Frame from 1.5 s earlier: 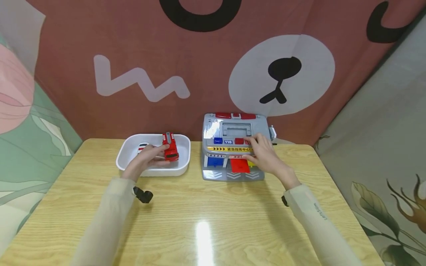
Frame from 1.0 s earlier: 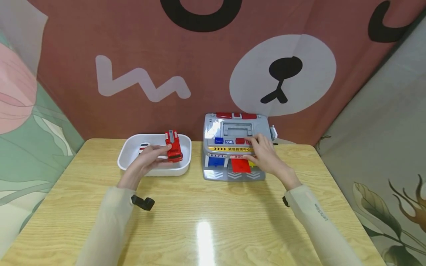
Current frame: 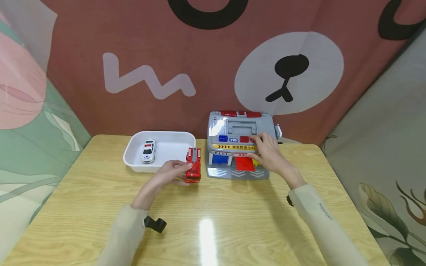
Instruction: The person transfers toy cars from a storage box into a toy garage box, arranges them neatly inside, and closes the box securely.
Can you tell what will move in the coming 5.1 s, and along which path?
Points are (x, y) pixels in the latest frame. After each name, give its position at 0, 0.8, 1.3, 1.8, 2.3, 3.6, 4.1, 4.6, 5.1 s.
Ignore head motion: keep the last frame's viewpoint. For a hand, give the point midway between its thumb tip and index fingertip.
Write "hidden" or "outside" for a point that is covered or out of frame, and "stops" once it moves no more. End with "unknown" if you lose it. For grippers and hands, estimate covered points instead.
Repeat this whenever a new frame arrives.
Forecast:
red toy fire truck: (193, 165) (207, 177) (219, 180) (232, 179) (240, 180) (242, 175) (240, 172) hidden hidden
left hand: (192, 166) (205, 178) (217, 181) (231, 181) (238, 179) (240, 176) (240, 174) (239, 172) (235, 167)

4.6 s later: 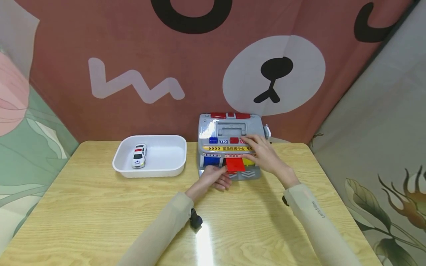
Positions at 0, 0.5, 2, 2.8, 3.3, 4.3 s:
left hand: (231, 173) (226, 168) (228, 156) (227, 157) (225, 159) (229, 158)

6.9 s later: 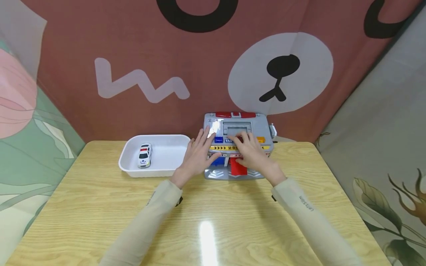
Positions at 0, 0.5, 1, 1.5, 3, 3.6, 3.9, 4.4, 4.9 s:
right hand: (233, 149) (232, 147) (233, 146) (233, 147) (250, 145) stops

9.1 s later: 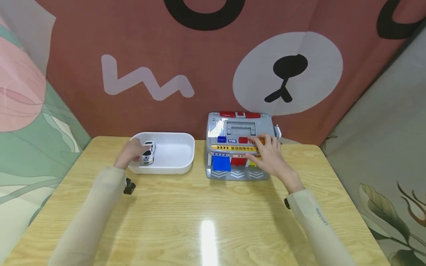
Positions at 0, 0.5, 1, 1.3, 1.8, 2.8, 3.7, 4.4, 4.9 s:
white toy police car: (148, 152) (149, 153) (151, 151) (153, 151) (151, 148) (180, 166) (206, 180) (217, 179) (219, 176)
left hand: (146, 150) (149, 155) (150, 155) (150, 154) (149, 152) (177, 170) (204, 187) (214, 182) (216, 179)

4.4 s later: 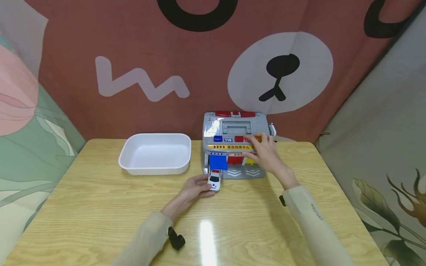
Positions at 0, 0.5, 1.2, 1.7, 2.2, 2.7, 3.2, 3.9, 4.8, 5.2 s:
left hand: (211, 182) (214, 178) (216, 176) (216, 176) (212, 167) (207, 160) (209, 157) (210, 156) (223, 145) (223, 148)

